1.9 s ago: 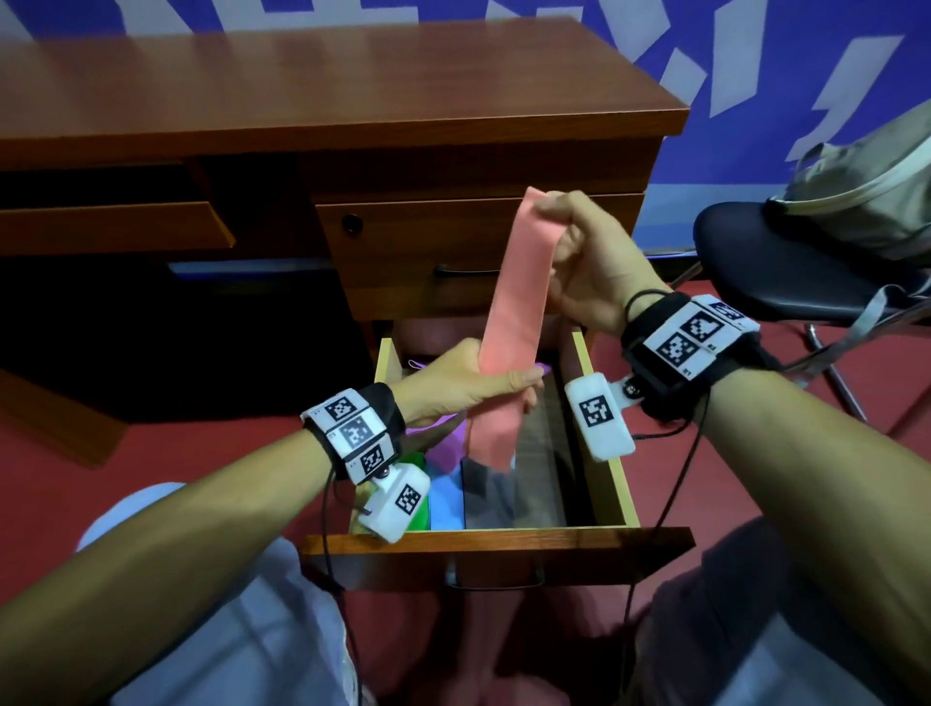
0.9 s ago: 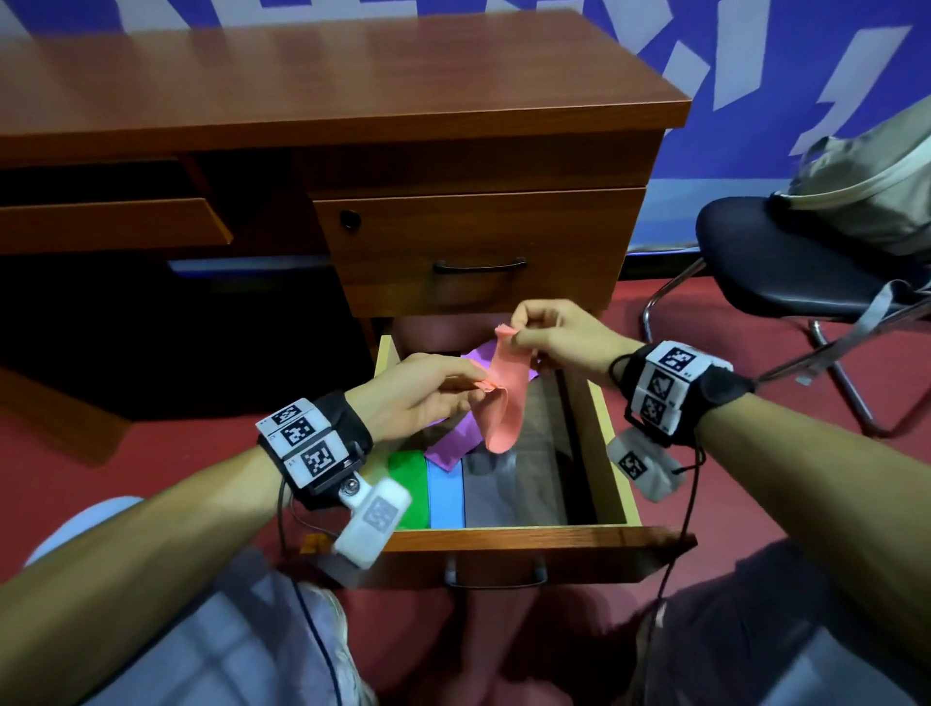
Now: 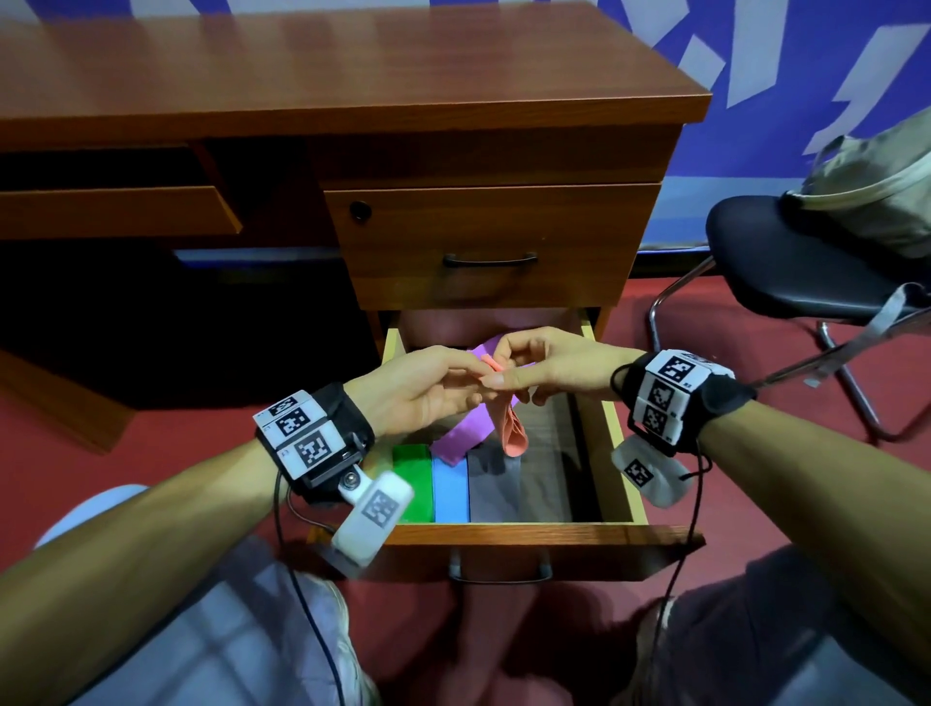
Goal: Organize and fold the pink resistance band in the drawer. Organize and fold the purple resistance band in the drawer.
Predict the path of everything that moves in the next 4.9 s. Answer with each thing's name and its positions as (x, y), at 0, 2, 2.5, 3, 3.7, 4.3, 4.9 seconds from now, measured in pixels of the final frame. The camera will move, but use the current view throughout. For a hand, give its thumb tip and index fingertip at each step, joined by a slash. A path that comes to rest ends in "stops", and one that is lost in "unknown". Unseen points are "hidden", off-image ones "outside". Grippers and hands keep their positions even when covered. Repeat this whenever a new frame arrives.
pink resistance band: (508, 413) hidden (548, 480) (538, 484) stops
purple resistance band: (465, 428) (465, 428) (465, 428) (519, 363) (510, 379) (473, 349) (468, 350)

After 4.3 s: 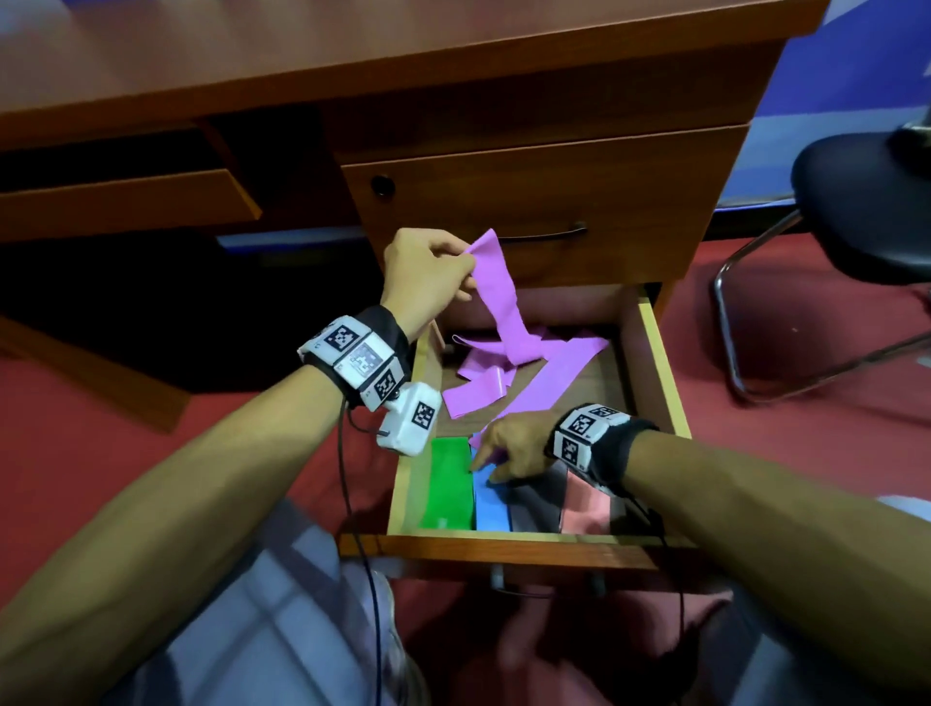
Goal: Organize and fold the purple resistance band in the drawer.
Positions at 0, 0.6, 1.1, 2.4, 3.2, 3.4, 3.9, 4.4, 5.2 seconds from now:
purple resistance band: (512, 346) (509, 349) (497, 356) (521, 384) (521, 393) (521, 392) (517, 393) (515, 397) (512, 370)
left hand: (462, 267)/(478, 264) (461, 277)/(476, 274) (452, 280)/(465, 269) (516, 362)/(519, 364) (518, 367)/(521, 371) (519, 366)/(520, 369) (512, 362)/(513, 367) (501, 355)/(506, 360) (496, 324)/(489, 326)
right hand: (493, 477)/(477, 466) (500, 469)/(516, 461) (528, 371)/(530, 366) (535, 366)/(528, 359) (532, 364)/(525, 364) (531, 362)/(525, 362) (532, 359)/(519, 359) (510, 371)/(509, 362) (533, 323)/(513, 311)

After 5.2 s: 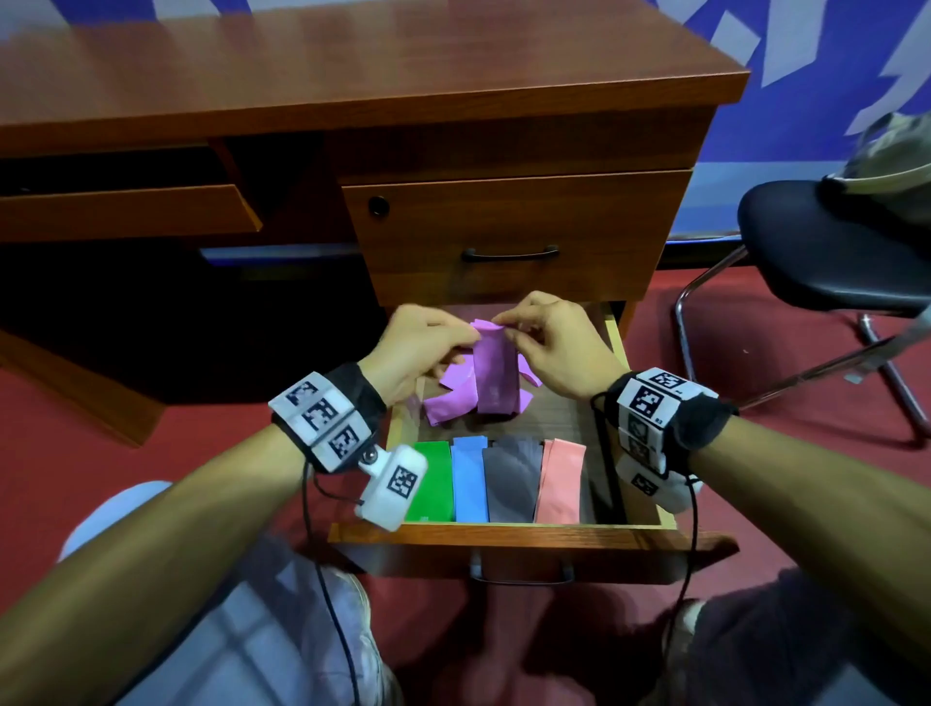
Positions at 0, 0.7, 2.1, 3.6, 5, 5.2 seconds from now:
purple resistance band: (492, 376) (469, 376) (474, 379) (515, 385) (491, 381) (492, 384)
left hand: (478, 332)/(472, 333) (455, 327)/(455, 333) (462, 330)/(468, 332) (505, 326)/(507, 323) (468, 301)/(464, 300) (471, 304)/(467, 305)
right hand: (511, 331)/(494, 321) (493, 321)/(493, 311) (519, 330)/(520, 331) (512, 317)/(508, 310) (573, 429)/(575, 419) (569, 429)/(573, 428)

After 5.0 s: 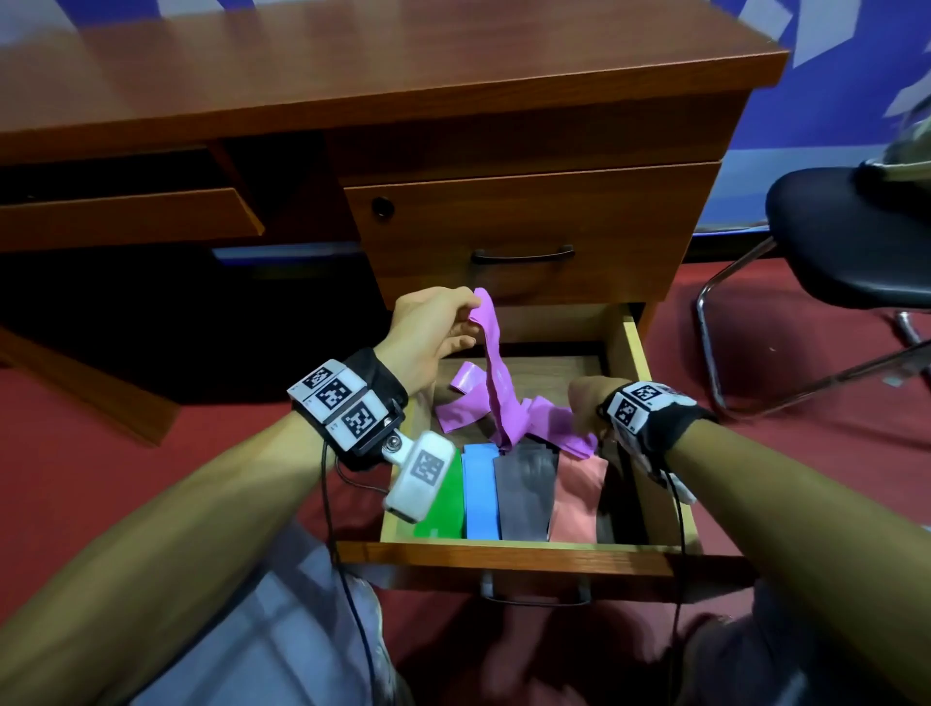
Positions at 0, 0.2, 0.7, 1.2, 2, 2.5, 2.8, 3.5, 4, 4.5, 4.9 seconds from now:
purple resistance band: (502, 390) (503, 392) (499, 393) (498, 371) (521, 382) (518, 384) (519, 380) (507, 386) (505, 377) (430, 343) (441, 318)
left hand: (478, 307)/(473, 306) (480, 310)/(477, 312) (479, 308)/(476, 308) (479, 297)/(477, 297) (512, 313)/(511, 311) (503, 317)/(506, 311) (505, 308)/(519, 306) (506, 297)/(504, 298) (503, 288)/(498, 290) (407, 219)/(402, 233) (399, 225)/(394, 241)
right hand: (589, 438)/(592, 429) (585, 438)/(590, 438) (571, 434)/(573, 432) (534, 264)/(534, 256) (515, 295)/(517, 289) (510, 301)/(510, 297) (517, 301)/(509, 284) (515, 292)/(512, 278) (528, 280)/(498, 271) (510, 411)/(513, 421) (446, 417)/(441, 407)

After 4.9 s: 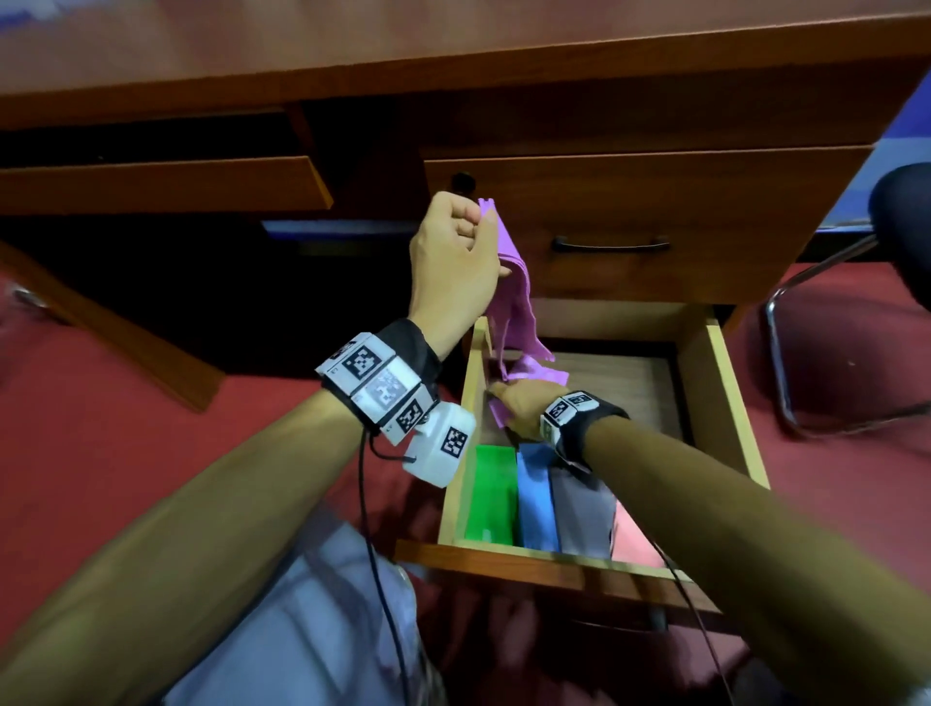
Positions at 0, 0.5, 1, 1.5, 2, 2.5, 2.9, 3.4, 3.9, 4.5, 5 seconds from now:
purple resistance band: (512, 309) (510, 311) (552, 306) (565, 364) (584, 381) (596, 378) (595, 365) (588, 362) (594, 362) (625, 314) (649, 301)
left hand: (487, 205)/(481, 222) (495, 217)/(489, 231) (497, 198)/(491, 213) (557, 278)/(555, 282) (576, 308)/(576, 307) (590, 291)/(591, 297) (599, 277)/(590, 285) (583, 251)/(578, 261) (591, 247)/(582, 261) (646, 353)/(639, 303) (624, 396)/(619, 347)
right hand: (502, 412)/(496, 401) (509, 411)/(503, 402) (608, 351)/(605, 350) (626, 294)/(594, 273) (602, 306)/(593, 291) (610, 298)/(603, 287) (604, 284)/(604, 282) (564, 327)/(572, 255) (547, 317)/(567, 271) (599, 226)/(623, 256) (656, 174)/(698, 199)

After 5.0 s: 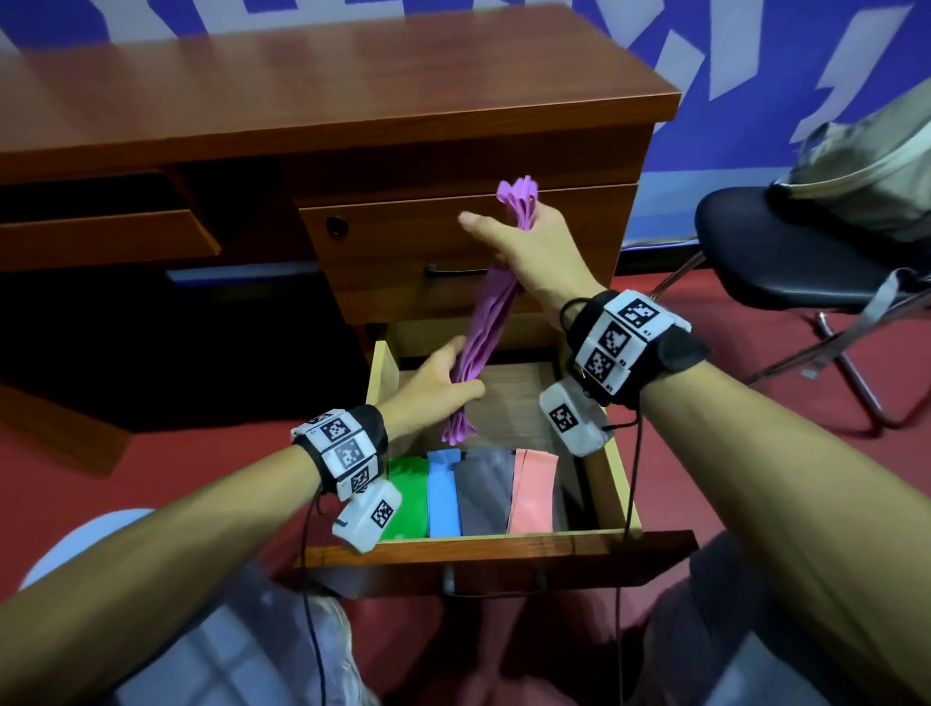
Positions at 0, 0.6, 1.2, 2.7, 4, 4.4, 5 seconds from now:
purple resistance band: (489, 310) (510, 299) (506, 322) (448, 368) (479, 347) (485, 326) (472, 353)
left hand: (488, 391)/(486, 352) (492, 397)/(450, 384) (439, 385)/(451, 381) (438, 385)/(447, 380) (417, 347)/(422, 316) (467, 370)/(473, 368) (460, 386)/(469, 376)
right hand: (466, 213)/(498, 229) (554, 213)/(536, 220) (579, 207)/(575, 228) (409, 378)/(438, 373) (453, 337)/(438, 322) (470, 299)/(443, 271) (465, 294)/(481, 330)

